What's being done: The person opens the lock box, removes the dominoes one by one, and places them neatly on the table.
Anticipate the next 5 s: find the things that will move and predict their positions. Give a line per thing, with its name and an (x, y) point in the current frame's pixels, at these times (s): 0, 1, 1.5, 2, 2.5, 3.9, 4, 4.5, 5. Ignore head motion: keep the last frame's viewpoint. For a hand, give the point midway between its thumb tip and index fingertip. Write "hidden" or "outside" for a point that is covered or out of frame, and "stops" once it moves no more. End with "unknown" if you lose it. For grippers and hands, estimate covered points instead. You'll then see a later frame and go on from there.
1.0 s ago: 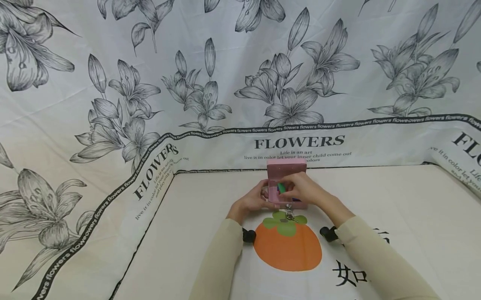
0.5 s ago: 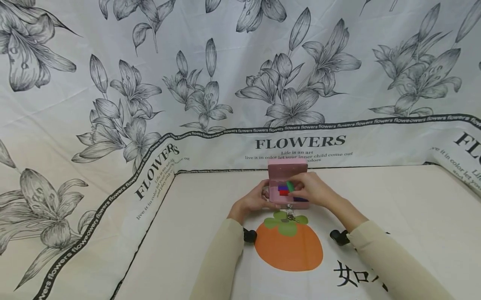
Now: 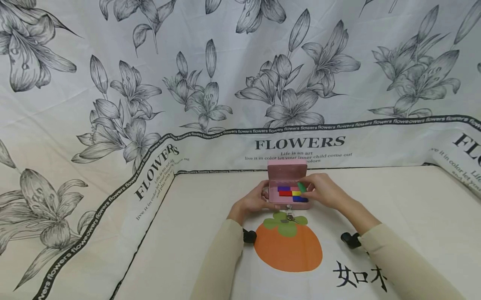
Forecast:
green domino: (301, 187) (317, 190) stops
right hand: (306, 189) (320, 192) (321, 194) (322, 194) (325, 194) (297, 193) (294, 194) (292, 196) (293, 197)

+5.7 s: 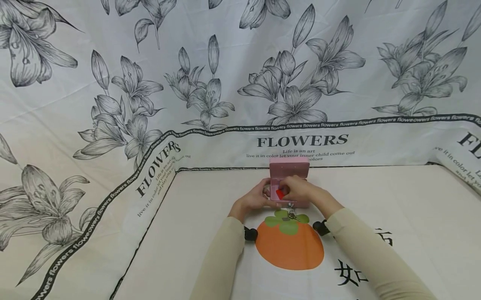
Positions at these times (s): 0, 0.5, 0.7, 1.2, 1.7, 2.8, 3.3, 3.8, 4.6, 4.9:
red domino: (280, 193) (278, 193) (278, 192) (276, 191) (278, 189) (298, 188) (316, 181) (329, 181) (329, 186) (329, 186)
right hand: (288, 196) (285, 197) (284, 197) (282, 193) (284, 191) (303, 189) (320, 183) (332, 183) (333, 188) (332, 187)

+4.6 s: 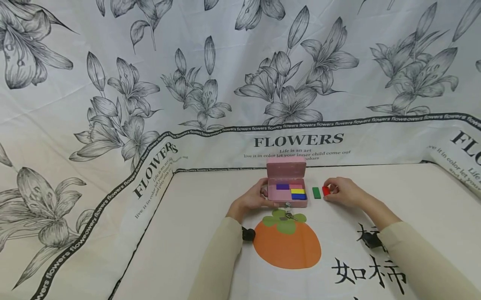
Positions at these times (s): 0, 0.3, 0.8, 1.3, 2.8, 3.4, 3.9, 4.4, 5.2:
right hand: (330, 193) (329, 192) (329, 191) (330, 190) (312, 190) (296, 188) (288, 187) (286, 188) (290, 192)

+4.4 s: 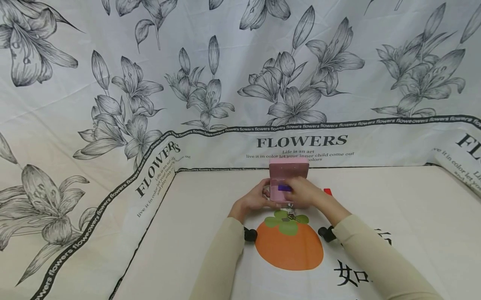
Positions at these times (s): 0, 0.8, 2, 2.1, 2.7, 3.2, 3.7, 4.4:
purple domino: (285, 188) (283, 194) (278, 194) (278, 194) (277, 193) (281, 189) (291, 188) (303, 187)
right hand: (289, 189) (292, 193) (285, 196) (284, 197) (283, 194) (287, 190) (296, 190) (307, 188)

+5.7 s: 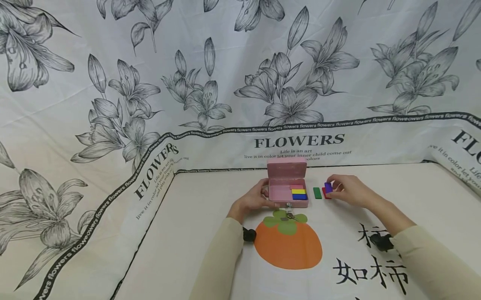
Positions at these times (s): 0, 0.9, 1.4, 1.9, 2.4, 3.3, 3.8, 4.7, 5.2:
yellow domino: (298, 191) (298, 191) (298, 191) (298, 191) (298, 191) (298, 191) (298, 191) (292, 193) (287, 193)
blue domino: (300, 197) (300, 197) (300, 197) (300, 197) (300, 197) (300, 197) (300, 197) (290, 198) (285, 197)
right hand: (332, 190) (340, 192) (340, 192) (341, 189) (329, 187) (303, 188) (302, 192) (302, 195) (295, 196)

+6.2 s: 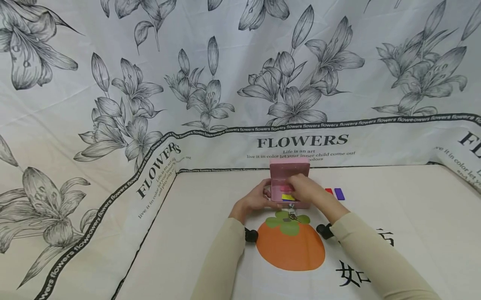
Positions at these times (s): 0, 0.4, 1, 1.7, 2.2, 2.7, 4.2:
right hand: (295, 190) (294, 190) (290, 190) (289, 194) (287, 193) (285, 192) (288, 187)

